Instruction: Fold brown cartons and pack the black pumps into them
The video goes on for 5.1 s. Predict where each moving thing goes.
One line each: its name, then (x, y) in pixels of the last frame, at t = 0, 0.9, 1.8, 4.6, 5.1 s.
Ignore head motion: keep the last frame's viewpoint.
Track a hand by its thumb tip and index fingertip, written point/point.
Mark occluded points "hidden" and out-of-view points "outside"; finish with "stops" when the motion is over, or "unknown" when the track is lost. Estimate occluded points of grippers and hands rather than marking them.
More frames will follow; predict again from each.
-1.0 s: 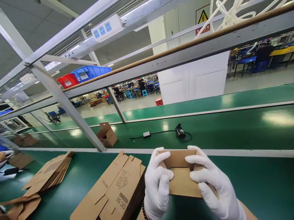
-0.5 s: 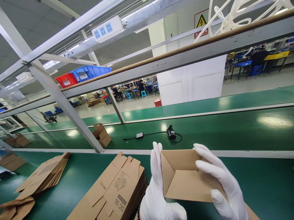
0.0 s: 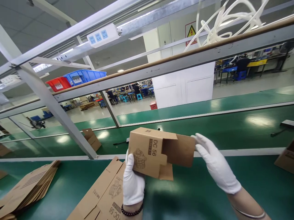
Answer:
brown DC 56 carton: (154, 154) (156, 154) (171, 148) (163, 169) (163, 169)
black pump with cable: hidden outside outside (238, 132) (224, 157)
left hand: (132, 154)/(128, 148) (132, 152)/(133, 146) (149, 154)/(135, 143) unknown
right hand: (197, 145)/(194, 135) (189, 153)/(187, 150) (197, 143)/(194, 142) (221, 135)/(223, 134) (250, 188)/(232, 167)

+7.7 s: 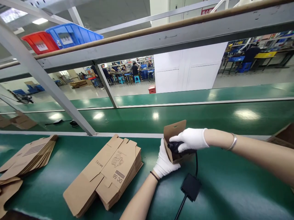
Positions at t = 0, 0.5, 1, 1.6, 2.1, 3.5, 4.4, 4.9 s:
black pump with cable: (175, 147) (179, 146) (179, 153) (179, 152) (186, 154) (176, 149) stops
left hand: (182, 164)/(165, 137) (179, 164)/(165, 136) (179, 162)/(164, 136) (204, 214)/(191, 178) (206, 176)/(195, 173) (172, 156)/(167, 151) (175, 161)/(168, 156) (166, 158)/(165, 160)
right hand: (179, 150)/(171, 144) (180, 149)/(175, 146) (165, 153)/(166, 149) (196, 180)/(203, 194) (203, 194)/(207, 194) unknown

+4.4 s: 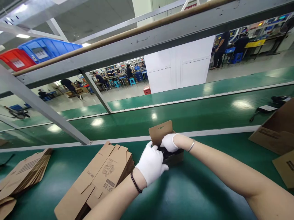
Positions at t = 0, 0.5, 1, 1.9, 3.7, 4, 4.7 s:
brown DC 56 carton: (167, 147) (167, 148) (166, 145) (159, 121) (109, 131) stops
black pump with cable: (166, 153) (166, 153) (165, 155) (156, 126) (108, 132) stops
brown DC 56 carton: (96, 178) (96, 178) (96, 178) (105, 175) (154, 150) (156, 158) (158, 157)
left hand: (165, 164)/(159, 159) (157, 161)/(157, 164) (158, 157)/(159, 161) (113, 147)/(104, 142) (134, 164)/(150, 145) (143, 161)/(146, 153) (134, 159)/(151, 163)
right hand: (168, 152)/(166, 152) (169, 150)/(164, 151) (168, 158)/(163, 152) (161, 126)/(159, 123) unknown

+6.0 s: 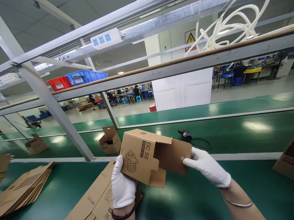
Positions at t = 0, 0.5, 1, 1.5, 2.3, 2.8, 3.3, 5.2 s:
brown DC 56 carton: (149, 156) (148, 155) (143, 149) (176, 156) (164, 168) stops
left hand: (121, 158)/(123, 149) (121, 155)/(122, 146) (118, 155)/(120, 147) (144, 155)/(136, 145) (155, 163)/(153, 159) (193, 218)/(200, 219) (193, 205)/(195, 205) unknown
right hand: (182, 159)/(175, 148) (185, 156)/(185, 157) (213, 135)/(210, 135) (199, 151)/(197, 148) (181, 174)/(175, 160) (181, 212)/(168, 182) outside/(179, 207) outside/(187, 218)

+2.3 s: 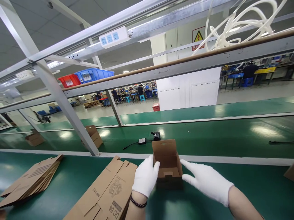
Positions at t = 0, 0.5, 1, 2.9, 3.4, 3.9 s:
black pump with cable: hidden hidden outside hidden (239, 140) (228, 141)
left hand: (158, 161)/(156, 157) (197, 216)/(204, 219) (196, 205)/(198, 205) unknown
right hand: (184, 174)/(178, 160) (184, 210)/(171, 180) outside/(181, 205) outside/(189, 218) (229, 146)/(234, 146) (233, 142)/(223, 143)

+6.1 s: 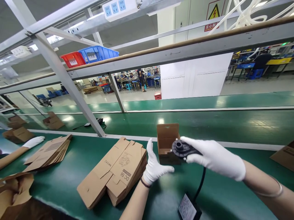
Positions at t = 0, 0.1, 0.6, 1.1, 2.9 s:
brown DC 56 carton: (169, 144) (169, 144) (175, 144) (176, 143) (181, 146)
black pump with cable: (182, 149) (174, 140) (176, 149) (174, 151) (182, 152)
left hand: (175, 169)/(152, 141) (169, 161)/(149, 137) (177, 161)/(163, 136) (175, 163)/(163, 141) (189, 150)/(187, 144)
right hand: (184, 157)/(176, 138) (177, 144)/(171, 132) (174, 155)/(175, 149) (166, 146)/(167, 143) (193, 152)/(183, 146)

